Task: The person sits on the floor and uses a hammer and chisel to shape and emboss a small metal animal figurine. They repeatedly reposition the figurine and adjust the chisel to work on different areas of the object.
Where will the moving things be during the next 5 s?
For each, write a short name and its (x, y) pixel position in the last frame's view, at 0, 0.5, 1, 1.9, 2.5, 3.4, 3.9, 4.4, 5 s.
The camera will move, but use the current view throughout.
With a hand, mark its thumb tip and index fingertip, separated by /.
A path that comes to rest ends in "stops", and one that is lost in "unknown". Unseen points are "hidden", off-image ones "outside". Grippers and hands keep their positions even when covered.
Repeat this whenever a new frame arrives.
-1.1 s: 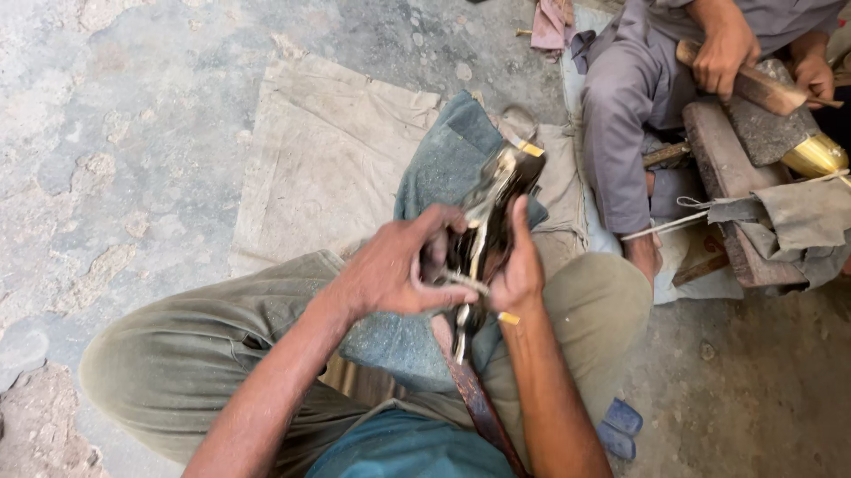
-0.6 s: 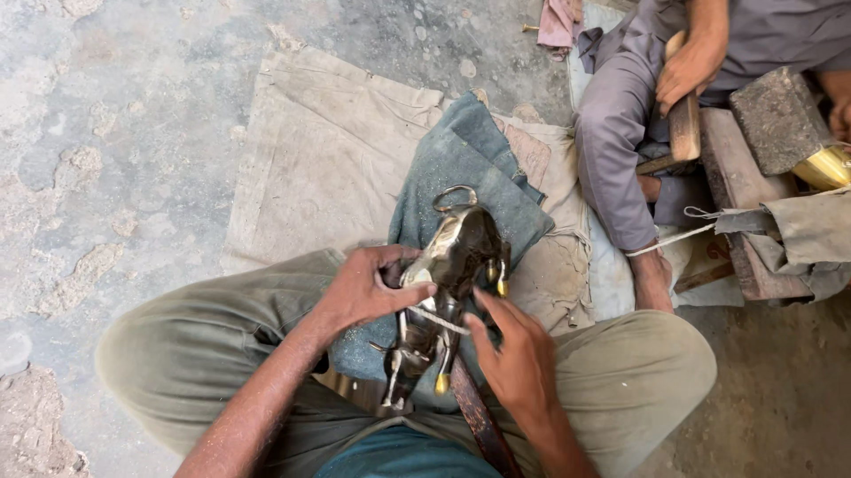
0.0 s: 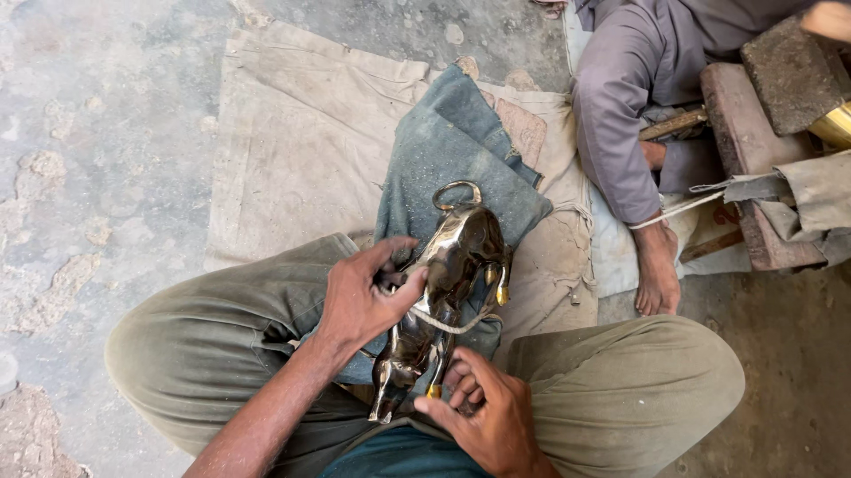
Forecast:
metal bull figurine: (443, 289) (440, 312) (438, 291) (432, 286) (451, 241) (466, 245) stops
wooden mallet stick: (474, 409) (474, 409) (474, 409) (474, 409) (474, 409) (644, 264) (648, 212) (701, 261) (584, 190)
small metal chisel: hidden (392, 220) (408, 202) hidden hidden (449, 181) (479, 184) (494, 214) (463, 193)
white rope: (445, 325) (449, 254) (452, 257) (454, 244) (484, 211) (444, 179) stops
left hand: (432, 274)/(415, 238) (405, 222)/(422, 203) (420, 209)/(430, 197) (463, 263)/(435, 218) (465, 194)/(436, 155) (454, 213)/(456, 190) (468, 211)/(486, 174) (469, 231)/(506, 196) (454, 219)/(469, 173)
right hand: (423, 404)/(448, 355) (463, 367)/(466, 350) (446, 372)/(460, 350) (425, 344)/(439, 330) (461, 315)/(470, 290) (613, 364)/(588, 316) (583, 311)/(596, 260) (594, 306)/(608, 311) (615, 242)/(628, 191)

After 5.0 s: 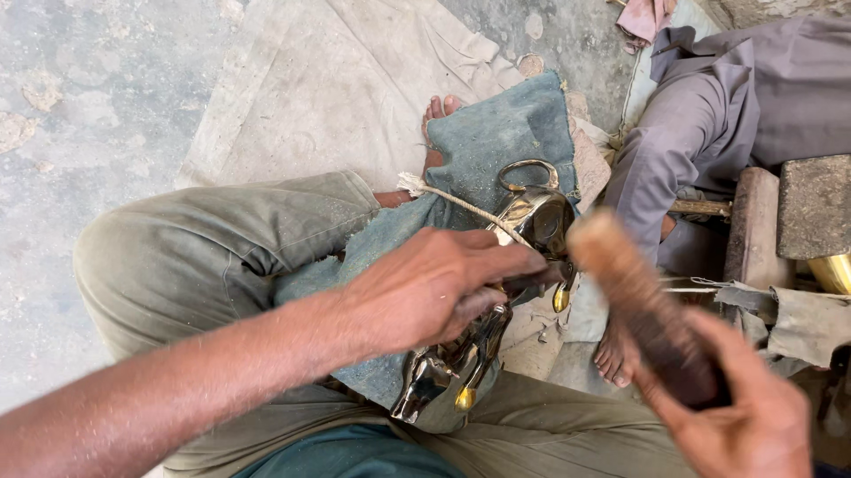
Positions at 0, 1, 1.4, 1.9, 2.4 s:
wooden mallet stick: (648, 312) (610, 255) (800, 365) (766, 466) (786, 384)
small metal chisel: (529, 280) (479, 262) (535, 284) (541, 341) (480, 254)
left hand: (504, 304)/(547, 261) (494, 292)/(495, 238) (508, 308)/(551, 265) (503, 322)/(554, 329) (483, 293)/(471, 258)
right hand: (651, 375)/(690, 330) (670, 293)/(674, 245) (680, 377)/(698, 354) (633, 413)/(650, 418) (694, 367)/(724, 350)

